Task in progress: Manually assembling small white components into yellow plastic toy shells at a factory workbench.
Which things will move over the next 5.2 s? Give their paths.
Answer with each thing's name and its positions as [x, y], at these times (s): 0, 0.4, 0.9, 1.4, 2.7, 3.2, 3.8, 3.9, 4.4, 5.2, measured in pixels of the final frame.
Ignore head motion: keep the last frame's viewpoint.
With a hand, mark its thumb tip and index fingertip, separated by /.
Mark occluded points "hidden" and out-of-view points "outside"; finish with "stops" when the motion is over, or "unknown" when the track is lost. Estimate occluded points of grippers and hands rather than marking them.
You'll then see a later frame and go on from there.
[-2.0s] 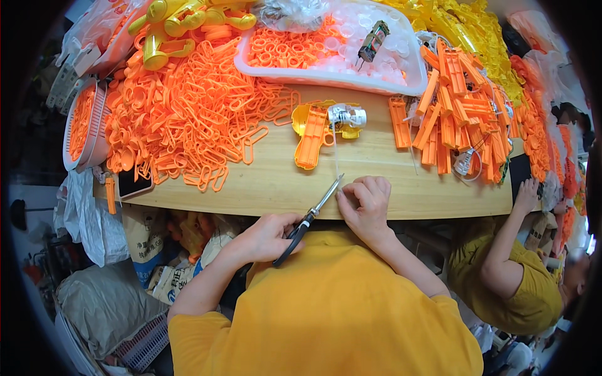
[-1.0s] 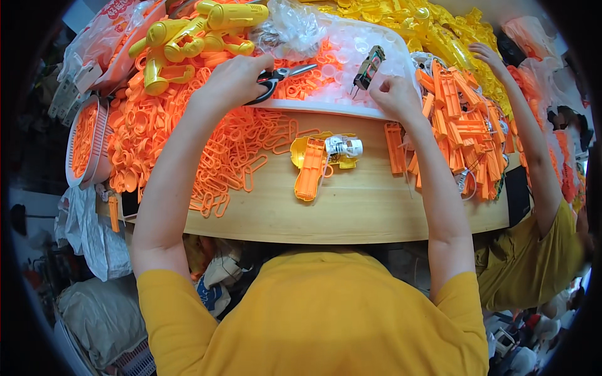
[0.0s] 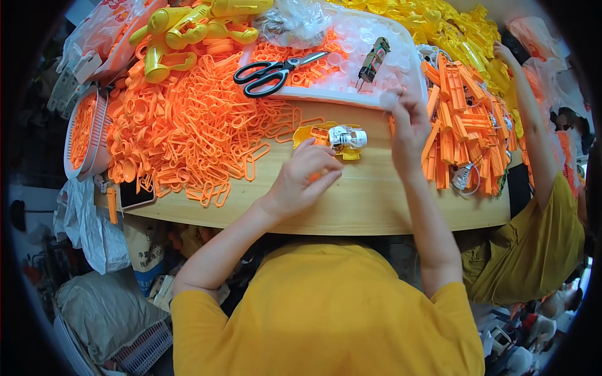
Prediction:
small translucent white cap: [388, 100] [359, 154] [354, 157] [355, 159] hidden hidden [338, 153] [335, 150] [335, 151] hidden
left hand: [336, 177]/[336, 169] [343, 159]/[341, 155] [344, 161]/[341, 158] [345, 165]/[345, 159] [337, 183]/[343, 165] [338, 177]/[346, 160] [335, 166]/[340, 143] [336, 167]/[340, 143] [328, 161]/[334, 141] [340, 157]/[345, 155]
right hand: [392, 102]/[393, 102] [372, 156]/[368, 155] [359, 165]/[360, 161] [359, 168]/[359, 166] [339, 177]/[341, 173] [343, 171]/[345, 171] [380, 164]/[377, 145] [379, 155]/[372, 128] [354, 158]/[342, 131] [350, 159]/[337, 136]

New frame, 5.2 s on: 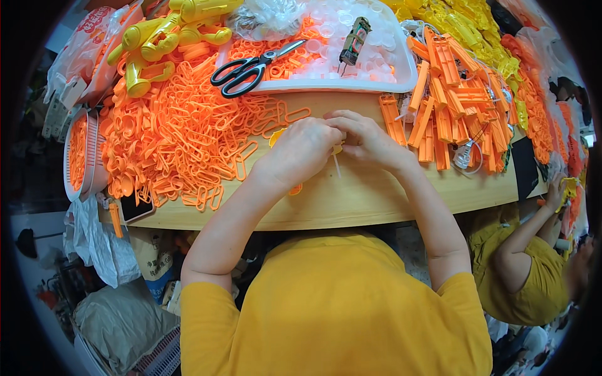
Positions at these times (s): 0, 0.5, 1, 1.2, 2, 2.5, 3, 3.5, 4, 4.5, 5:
yellow toy gun half with motor and orange insert: [306, 139] [305, 136] [306, 143] [310, 143] [318, 142] [311, 151] [311, 151] [317, 151] [318, 152] [318, 150] [332, 170]
yellow vented toy gun cover: hidden hidden hidden hidden hidden [357, 18] [317, 122] [321, 137] [321, 138] [322, 136] [334, 153]
left hand: [329, 146]/[334, 143] [329, 158]/[338, 150] [327, 170]/[333, 154] [321, 173]/[326, 154] [332, 173]/[337, 157] [310, 117]/[299, 73] [312, 148]/[306, 104] [317, 158]/[311, 120] [317, 160]/[311, 123] [317, 158]/[313, 122] [298, 137]/[304, 128]
right hand: [342, 147]/[324, 125] [342, 148]/[326, 126] [345, 161]/[327, 135] [350, 100]/[337, 80] outside [400, 10]/[388, 18] [355, 105]/[341, 108] [369, 139]/[364, 140] [366, 136]/[359, 138] [361, 136]/[358, 135] [341, 177]/[358, 139]

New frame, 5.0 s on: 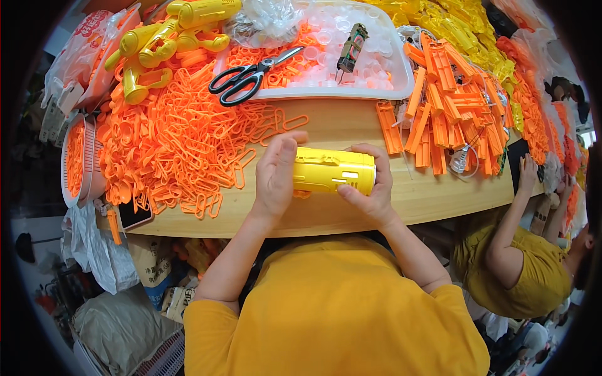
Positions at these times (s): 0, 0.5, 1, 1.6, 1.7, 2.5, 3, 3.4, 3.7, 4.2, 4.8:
yellow toy gun half with motor and orange insert: [329, 178] [335, 158] [316, 184] [281, 115] [206, 60] [151, 30] stops
yellow vented toy gun cover: [331, 161] [340, 144] [318, 179] [280, 106] [203, 54] [151, 24] [145, 26] stops
yellow toy gun half shell: hidden hidden hidden hidden hidden hidden [349, 7] [352, 168] [325, 156] [325, 145] [323, 168]
left hand: [296, 146]/[302, 137] [289, 142]/[306, 135] [279, 138]/[279, 155] [265, 136]/[242, 80] [210, 78]/[171, 53] [136, 34]/[131, 47] [278, 99]/[280, 21] [340, 229]/[367, 206] [332, 204]/[343, 171] [347, 194]/[347, 158] [356, 156]/[359, 141]
right hand: [339, 185]/[355, 146] [367, 146]/[360, 138] [343, 168]/[312, 191] [315, 138]/[313, 74] [324, 75]/[326, 32] outside [373, 30]/[379, 31] [351, 129]/[341, 111] [442, 52]/[451, 50] [449, 37]/[446, 48] [456, 63]/[460, 69]

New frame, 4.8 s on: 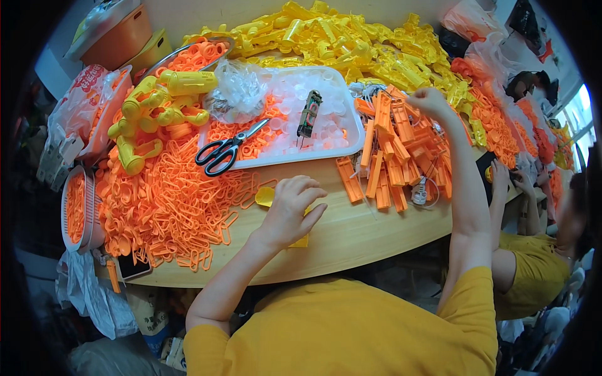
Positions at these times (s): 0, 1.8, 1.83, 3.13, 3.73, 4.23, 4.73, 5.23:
white motor unit with tube and wired orange battery holder: hidden [316, 232] [319, 232] [326, 229] [328, 232] [331, 228] [299, 159] [316, 213]
left hand: [321, 208]/[322, 195] [296, 207]/[287, 188] [289, 205]/[279, 187] [314, 236]/[311, 239] [310, 230]/[308, 236] [323, 241]/[316, 240] [292, 172]/[287, 172] [291, 215]/[288, 211]
right hand: [406, 104]/[412, 108] [314, 222]/[303, 213] [316, 221]/[306, 211] [318, 220]/[318, 215] [316, 227]/[317, 222] [316, 228]/[321, 219] [279, 140]/[275, 130] [302, 210]/[304, 201]

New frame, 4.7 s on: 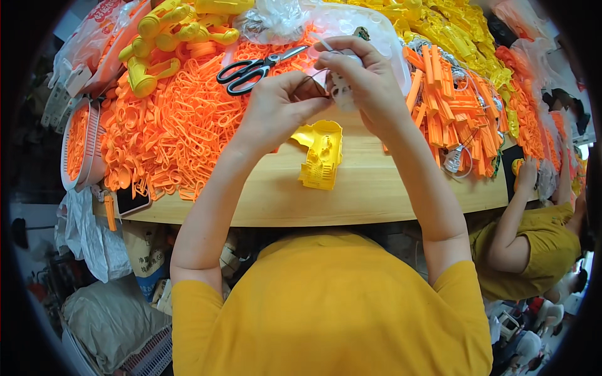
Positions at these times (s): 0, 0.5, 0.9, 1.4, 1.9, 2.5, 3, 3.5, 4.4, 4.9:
yellow toy gun half shell: [321, 151] [321, 151] [321, 151] [321, 151] [321, 151] [328, 145] [337, 139] [338, 137] [339, 147] [340, 148]
white motor unit with tube and wired orange battery holder: [342, 86] [345, 154] [347, 146] [343, 153] [338, 147] [292, 119] [284, 118] [315, 114] [322, 135] [326, 142]
left hand: [331, 99]/[324, 100] [316, 153]/[313, 149] [321, 155]/[317, 154] [319, 163]/[316, 157] [324, 158]/[340, 133] [309, 130]/[298, 120] [299, 126]/[292, 119] [325, 130]/[311, 111] [321, 154]/[315, 126] [326, 159]/[324, 132]
right hand: [324, 60]/[319, 51] [331, 148]/[333, 139] [333, 139]/[335, 132] [342, 145]/[335, 132] [328, 151]/[349, 116] [341, 167]/[350, 145] [313, 158]/[352, 127] [338, 150]/[361, 99] [326, 159]/[344, 123] [324, 167]/[340, 124]

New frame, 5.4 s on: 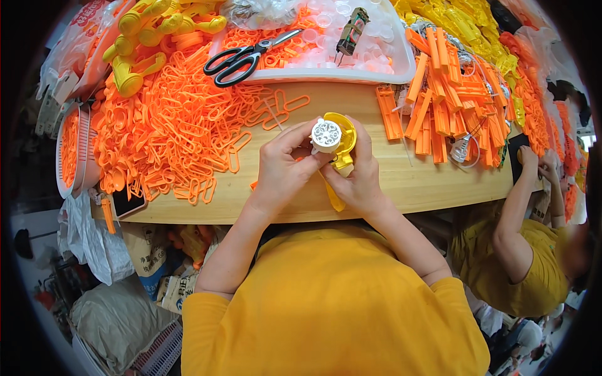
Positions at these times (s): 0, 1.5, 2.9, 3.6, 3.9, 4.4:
yellow toy gun half shell: [342, 145] [325, 143] [303, 143] [315, 133] [318, 131] [324, 132]
left hand: [329, 152]/[324, 119] [322, 142]/[317, 138] [333, 178]/[329, 176] [316, 150]/[320, 137] [318, 148]/[314, 145] [319, 133]/[314, 133]
right hand: [321, 164]/[344, 117] [337, 148]/[341, 137] [334, 148]/[340, 138] [339, 149]/[346, 138] stops

